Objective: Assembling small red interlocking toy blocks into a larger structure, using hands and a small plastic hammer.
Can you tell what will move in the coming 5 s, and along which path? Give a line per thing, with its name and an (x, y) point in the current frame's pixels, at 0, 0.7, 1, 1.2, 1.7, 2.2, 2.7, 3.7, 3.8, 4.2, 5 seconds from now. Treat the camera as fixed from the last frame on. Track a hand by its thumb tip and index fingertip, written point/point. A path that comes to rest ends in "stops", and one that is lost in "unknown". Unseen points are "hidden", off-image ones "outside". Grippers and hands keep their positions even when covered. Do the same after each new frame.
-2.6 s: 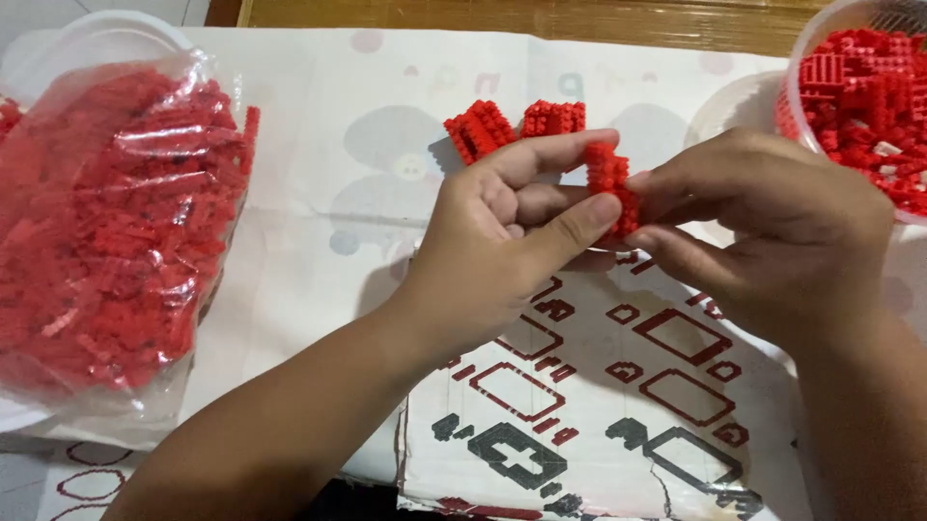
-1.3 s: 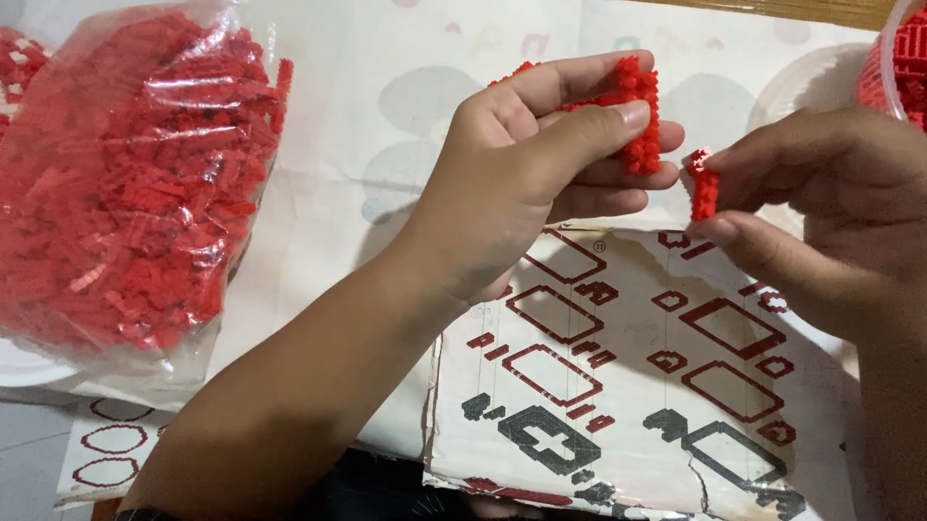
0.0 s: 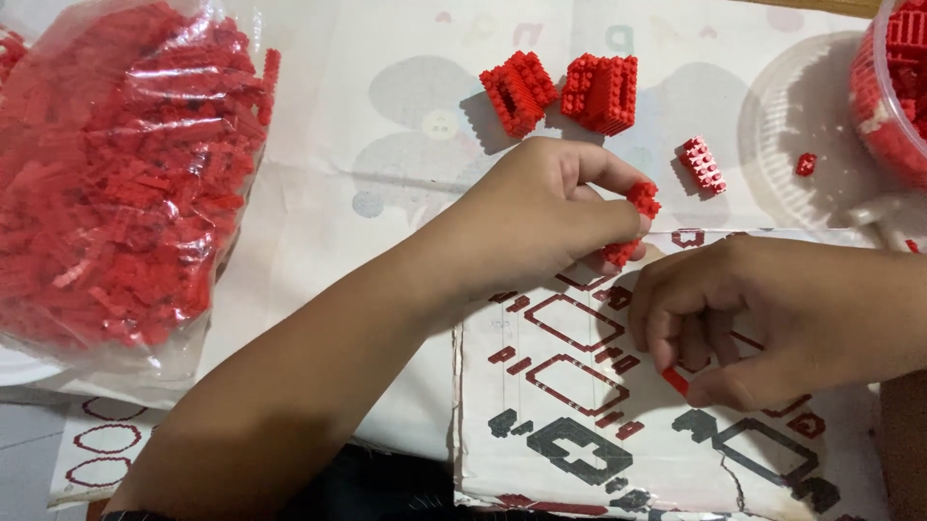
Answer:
red block assembly: (632, 224) (656, 168) (653, 149) (656, 152) (666, 172) (658, 150) (645, 143) (647, 145) (650, 144) (656, 143) (660, 145)
small narrow red brick: (676, 381) (668, 307) stops
small red brick: hidden hidden hidden hidden hidden (694, 155) (677, 155) (674, 164) stops
left hand: (642, 222)/(655, 203) (673, 186)/(669, 137) (676, 177)/(651, 122) (690, 203)/(652, 137) (695, 221)/(663, 155) (678, 173)/(674, 108) (668, 149)/(662, 99) (662, 150)/(672, 104) (664, 149)/(673, 108) (667, 148)/(668, 106) (670, 157)/(669, 107)
right hand: (690, 392)/(673, 382) (675, 252)/(677, 219) (664, 189)/(677, 158) (663, 192)/(684, 158) (654, 211)/(682, 192) (679, 171)/(709, 138) (668, 174)/(685, 122) (673, 167)/(688, 129) (676, 165)/(695, 128) (676, 168)/(703, 129) (684, 177)/(703, 134)

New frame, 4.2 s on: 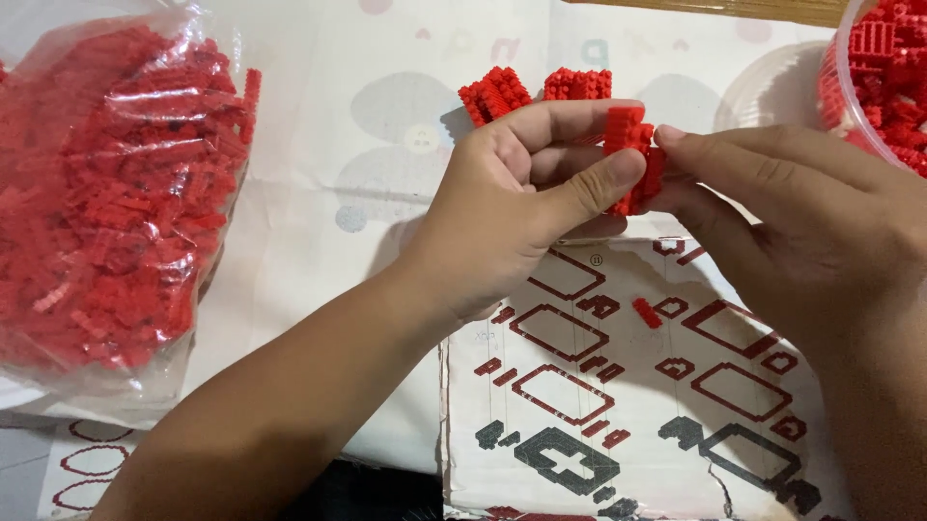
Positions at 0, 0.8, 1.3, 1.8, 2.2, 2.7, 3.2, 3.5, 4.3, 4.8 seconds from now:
red block assembly: (627, 153) (630, 155) (626, 158) (646, 187) (626, 181) (642, 198) (643, 210) (638, 210) (652, 207) (650, 202)
left hand: (634, 159)/(637, 117) (638, 167)/(639, 118) (638, 168)/(639, 121) (659, 184)/(683, 130) (623, 172)/(656, 139) (648, 191)/(654, 137) (657, 203)/(663, 153) (649, 201)/(651, 153) (653, 207)/(656, 154) (635, 164)/(666, 161)
right hand: (649, 176)/(672, 139) (656, 186)/(671, 143) (652, 185)/(648, 160) (799, 124)/(759, 82) (732, 132)/(700, 115) (681, 178)/(672, 139) (679, 187)/(669, 154) (675, 189)/(665, 161) (725, 149)/(684, 136) (686, 179)/(671, 141)

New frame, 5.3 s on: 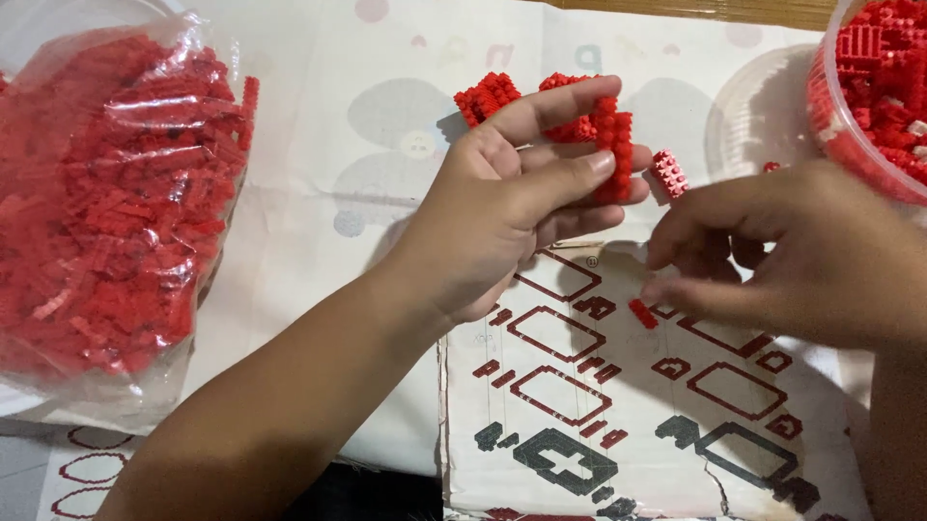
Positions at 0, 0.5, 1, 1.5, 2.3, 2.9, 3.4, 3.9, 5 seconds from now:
red block assembly: (613, 149) (609, 149) (602, 152) (591, 139) (590, 138) (634, 178) (639, 179) (644, 184) (664, 175)
small narrow red brick: (643, 314) (643, 314) (640, 312) (639, 310) (638, 262) (660, 207) (667, 206) (676, 212) hidden
left hand: (608, 164)/(617, 90) (616, 160)/(611, 92) (616, 158)/(606, 95) (607, 143)/(595, 81) (612, 148)/(594, 86) (629, 181)/(641, 116) (638, 190)/(641, 122) (647, 203)/(642, 127) (674, 235)/(678, 118)
right hand: (648, 296)/(657, 278) (666, 354)/(619, 299) (661, 338)/(627, 301) (658, 327)/(634, 309) (648, 282)/(644, 253) (629, 219)/(657, 190) (641, 209)/(663, 171) (645, 237)/(680, 181) (645, 226)/(676, 182)

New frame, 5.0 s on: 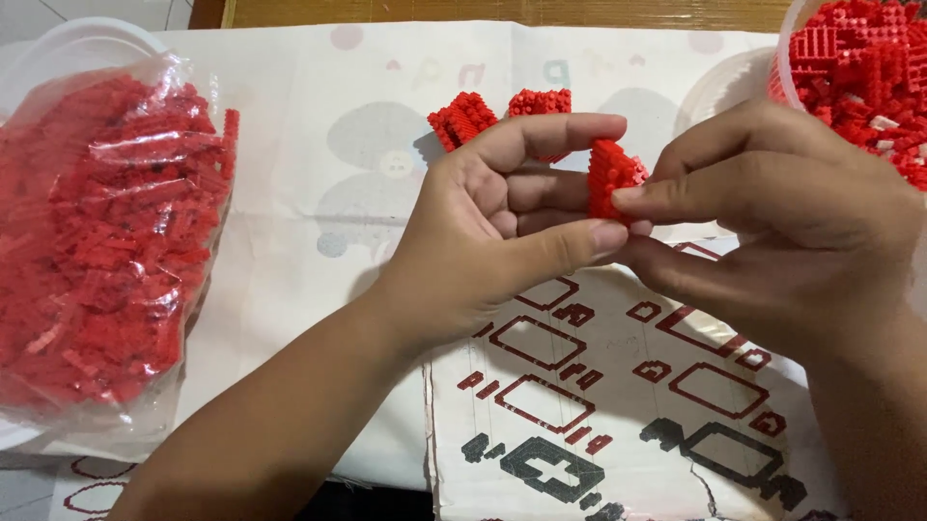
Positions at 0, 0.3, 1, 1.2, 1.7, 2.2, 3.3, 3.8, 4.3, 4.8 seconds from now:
red block assembly: (613, 182) (608, 187) (606, 190) (609, 190) (605, 193) (614, 179) (613, 217) (595, 261) (591, 269) (594, 272)
left hand: (618, 241)/(621, 128) (611, 237)/(617, 128) (613, 234)/(617, 135) (611, 233)/(617, 136) (591, 189)/(613, 135) (586, 199)/(576, 130) (634, 251)/(646, 191) (594, 278)/(608, 265) (588, 294)/(594, 273) (591, 295)/(597, 274)
right hand: (604, 232)/(627, 188) (610, 265)/(639, 175) (611, 269)/(635, 169) (607, 262)/(635, 172) (609, 251)/(639, 152) (614, 221)/(646, 146) (665, 252)/(641, 198) (893, 347)/(920, 329) (871, 363)/(890, 332) (903, 365)/(911, 338)

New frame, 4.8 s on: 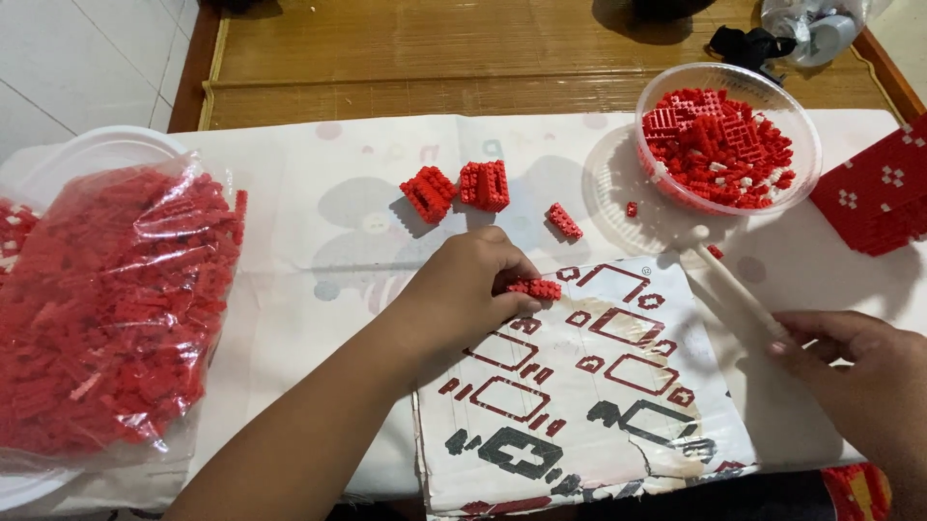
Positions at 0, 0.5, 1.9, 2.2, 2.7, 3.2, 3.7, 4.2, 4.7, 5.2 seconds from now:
red block assembly: (535, 289) (532, 289) (532, 292) (533, 293) (534, 293) (536, 290) (555, 284) (513, 237) (521, 221) (522, 219)
small white plastic hammer: (729, 285) (602, 311) (669, 302) (597, 308) (668, 300) (765, 253) (686, 264) hidden hidden hidden
left hand: (534, 306)/(538, 291) (533, 297)/(532, 293) (535, 303)/(534, 297) (537, 304)/(546, 298) (535, 305)/(536, 299) (538, 303)/(540, 293) (555, 301)/(564, 275) (527, 245)/(536, 226) (527, 237)/(525, 193) (518, 236)/(517, 183)
right hand: (775, 340)/(778, 319) (662, 360)/(663, 329) (705, 352)/(711, 336) (658, 355)/(656, 341) (700, 353)/(703, 339) (773, 331)/(771, 326) (745, 315)/(742, 302) (519, 256)/(511, 217) (515, 249)/(539, 214) (537, 262)/(535, 190)

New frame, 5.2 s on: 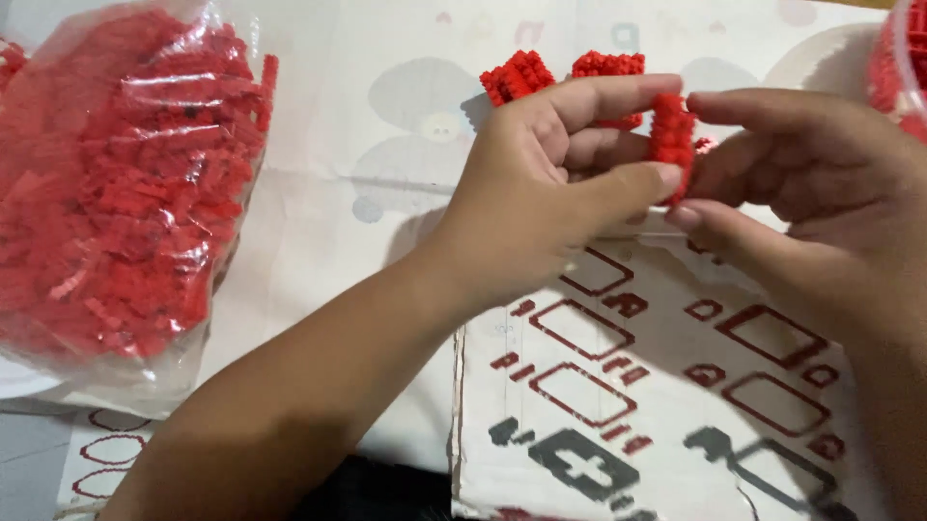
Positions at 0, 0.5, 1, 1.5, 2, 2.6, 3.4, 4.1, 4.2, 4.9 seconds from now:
red block assembly: (671, 146) (664, 148) (625, 95) (648, 125) (648, 147) (642, 149) (642, 151) (643, 160) (648, 160) (651, 161)
clear plastic bowl of red blocks: (904, 65) (904, 65) (904, 65) (904, 65) (904, 65) (904, 65) outside outside outside outside
left hand: (675, 174)/(680, 84) (667, 196)/(672, 106) (652, 112)/(619, 31) (670, 135)/(651, 69) (665, 150)/(655, 96) (661, 153)/(648, 92) (660, 153)/(650, 99) (664, 156)/(649, 110) (666, 157)/(652, 113) (665, 154)/(658, 109)
right hand: (669, 217)/(699, 103) (665, 217)/(692, 110) outside outside outside outside outside/(911, 137) (917, 79)/(887, 75) (907, 80)/(873, 73) outside

